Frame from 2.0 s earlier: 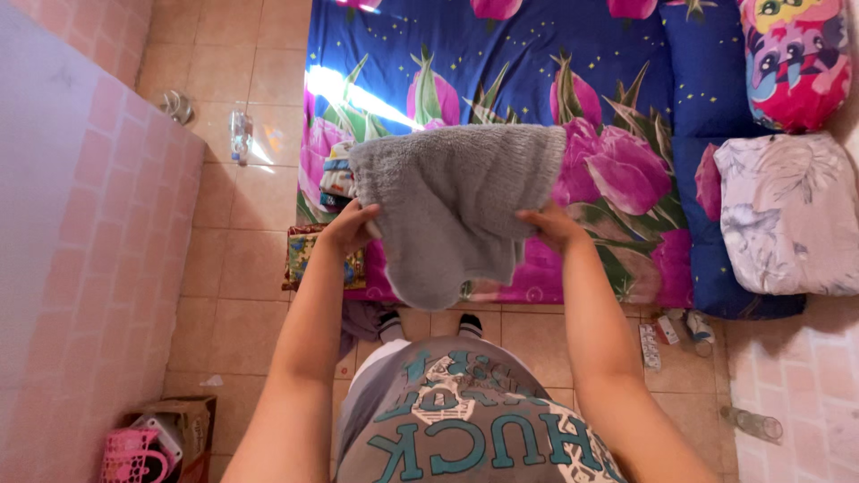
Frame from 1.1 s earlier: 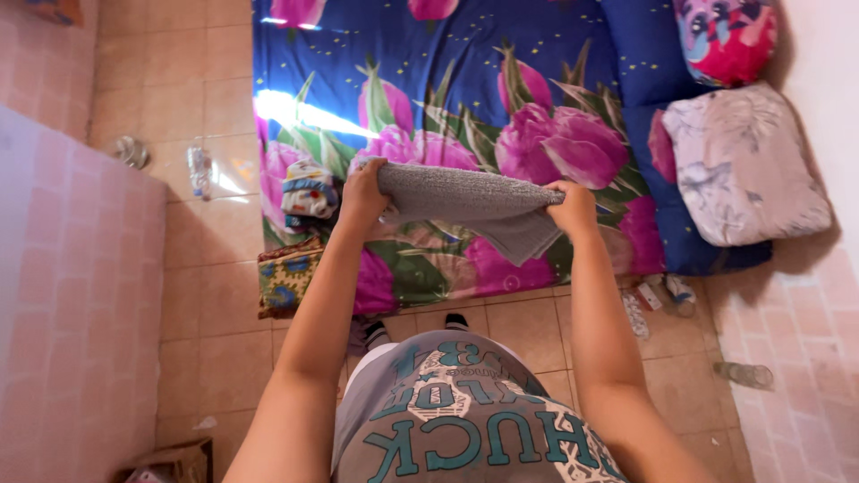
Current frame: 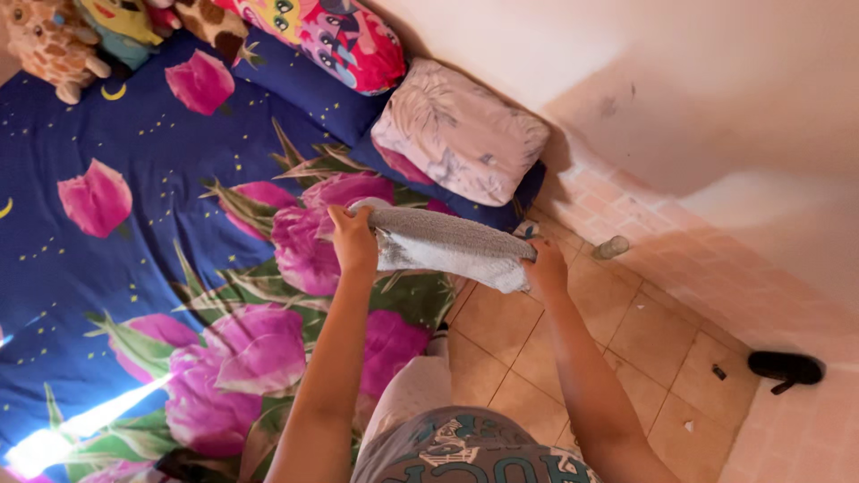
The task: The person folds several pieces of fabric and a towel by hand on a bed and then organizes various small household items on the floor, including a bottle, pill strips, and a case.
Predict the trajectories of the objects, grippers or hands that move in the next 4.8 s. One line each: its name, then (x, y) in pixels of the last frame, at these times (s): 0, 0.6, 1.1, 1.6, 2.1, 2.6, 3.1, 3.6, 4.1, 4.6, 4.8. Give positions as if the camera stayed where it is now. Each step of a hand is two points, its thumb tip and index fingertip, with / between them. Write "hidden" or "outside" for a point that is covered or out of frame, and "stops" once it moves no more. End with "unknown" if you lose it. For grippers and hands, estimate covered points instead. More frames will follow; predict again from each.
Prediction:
gray towel: (447, 244) (464, 161) (479, 116) (476, 128) stops
left hand: (365, 229)/(370, 210) (402, 129)/(396, 116) (463, 101)/(458, 81) (479, 112)/(470, 98) (456, 188)/(436, 170) (392, 370)/(349, 377) outside outside outside outside outside
right hand: (520, 260)/(527, 243) (520, 175)/(524, 169) (521, 123)/(534, 104) (485, 127)/(489, 112) (503, 174)/(521, 149) (422, 263)/(417, 227) (357, 443)/(322, 428) outside outside outside outside

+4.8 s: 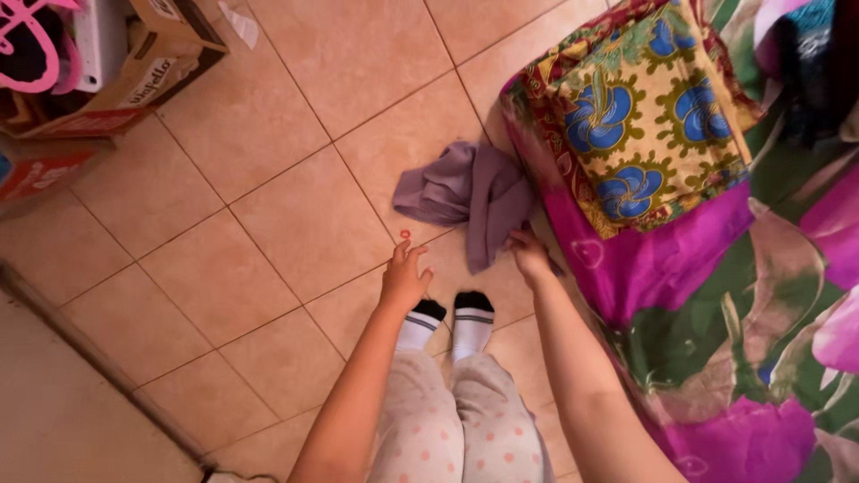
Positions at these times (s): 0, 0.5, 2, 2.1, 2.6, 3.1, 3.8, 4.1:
purple garment: (470, 196) (474, 274) hidden outside outside outside hidden hidden
left hand: (432, 271)/(424, 248) (478, 331)/(482, 293) unknown
right hand: (510, 245)/(507, 229) (510, 338)/(502, 312) outside outside outside outside unknown

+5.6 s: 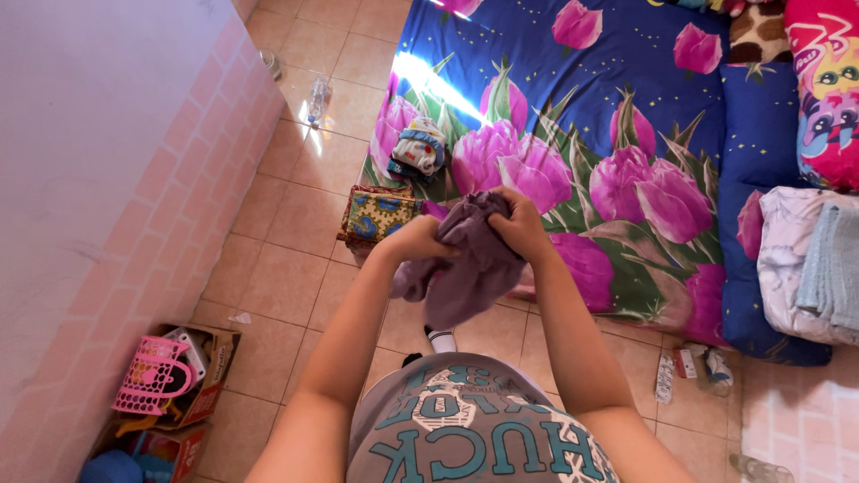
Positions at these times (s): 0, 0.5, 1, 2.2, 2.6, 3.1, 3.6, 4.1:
purple garment: (464, 258) (446, 223) (438, 238) (462, 235) (459, 222) (463, 228) (436, 200) (356, 167)
left hand: (450, 258)/(451, 241) (399, 193)/(437, 198) (395, 202)/(424, 186) (394, 221)/(399, 210) (427, 198)/(419, 195) (444, 190)/(459, 188) (423, 213)/(414, 205) (350, 189)/(347, 180)
right hand: (490, 218)/(482, 204) (514, 210)/(470, 222) (502, 213)/(452, 215) (542, 217)/(541, 215) (505, 193)/(501, 201) (470, 211)/(462, 188) (452, 187)/(446, 172) (387, 164)/(376, 155)

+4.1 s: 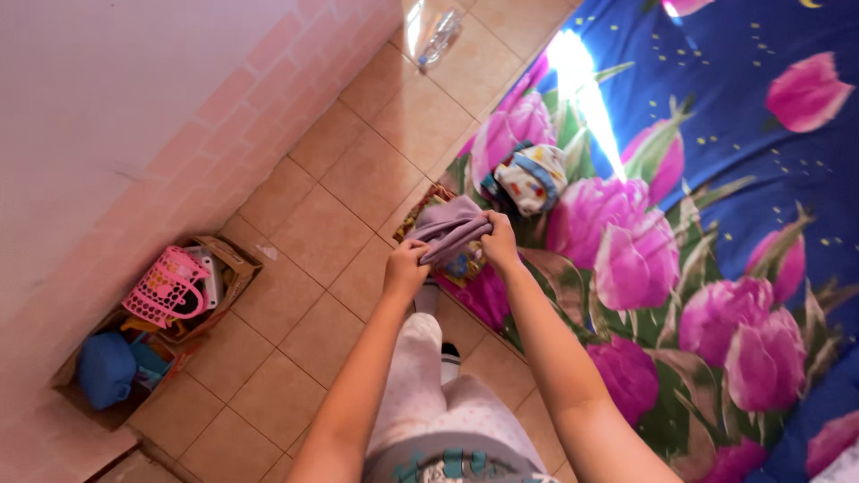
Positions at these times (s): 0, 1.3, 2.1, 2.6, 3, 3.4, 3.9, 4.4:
clear plastic bottle with blue cap: (439, 40) (439, 40) (439, 40) (439, 40) (439, 40) (439, 40) (438, 54) (424, 29)
left hand: (430, 263)/(432, 248) (442, 236)/(448, 214) (384, 148)/(382, 124) (392, 67)/(390, 53) (418, 33)/(417, 27) (422, 55)/(421, 48) (425, 61)/(433, 61) (417, 44)/(420, 18)
right hand: (486, 236)/(479, 218) (478, 249)/(482, 232) (438, 145)/(443, 138) (455, 67)/(460, 58) (456, 54)/(460, 47) (439, 62)/(448, 58) (440, 63)/(444, 65) (424, 45)/(432, 19)

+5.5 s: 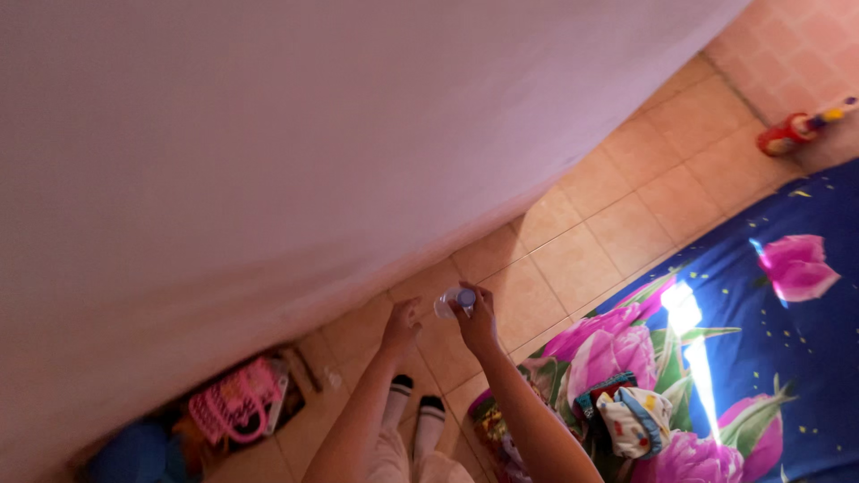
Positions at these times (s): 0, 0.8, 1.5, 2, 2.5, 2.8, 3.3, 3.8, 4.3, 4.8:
clear plastic bottle with blue cap: (455, 302) (317, 377) (303, 354) stops
left hand: (419, 327)/(421, 300) (297, 412)/(290, 394) (303, 384)/(292, 368) (297, 412)/(287, 394) (306, 434)/(298, 405) (286, 453)/(279, 420) outside outside outside outside
right hand: (452, 302)/(462, 283) (320, 379)/(324, 358) (309, 358)/(306, 342) (328, 375)/(328, 352) (334, 410)/(323, 388) (349, 425)/(347, 403) outside outside outside outside

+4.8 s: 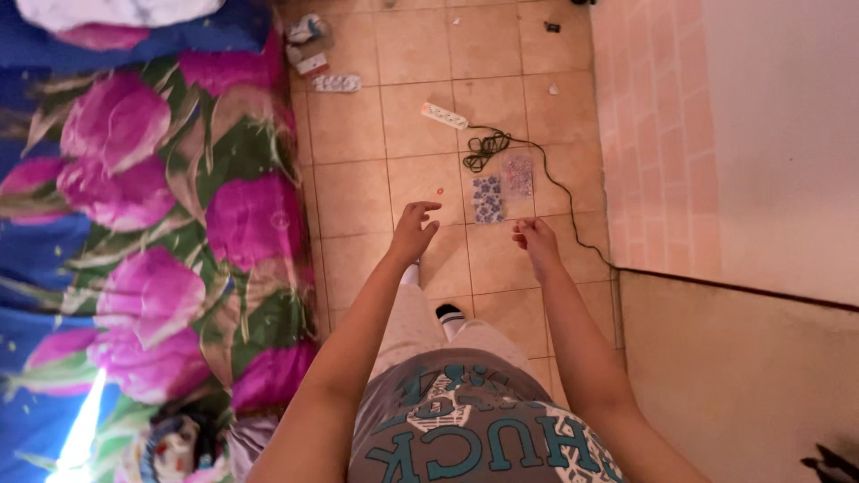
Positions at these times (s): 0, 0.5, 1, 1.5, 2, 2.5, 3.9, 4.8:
blue floral notebook case: (487, 199) (487, 199) (487, 199) (483, 207) (507, 184) (588, 148) (660, 352) outside
left hand: (436, 224)/(437, 206) (473, 190)/(476, 177) (477, 209)/(476, 202) (469, 211)/(467, 213) (503, 181)/(493, 180) (561, 134)/(556, 142) (649, 278)/(641, 280) outside
right hand: (522, 222)/(518, 225) (525, 208)/(524, 205) (505, 208)/(513, 202) (490, 223)/(502, 213) (525, 197)/(522, 199) (605, 155)/(601, 153) (694, 414)/(690, 416) outside

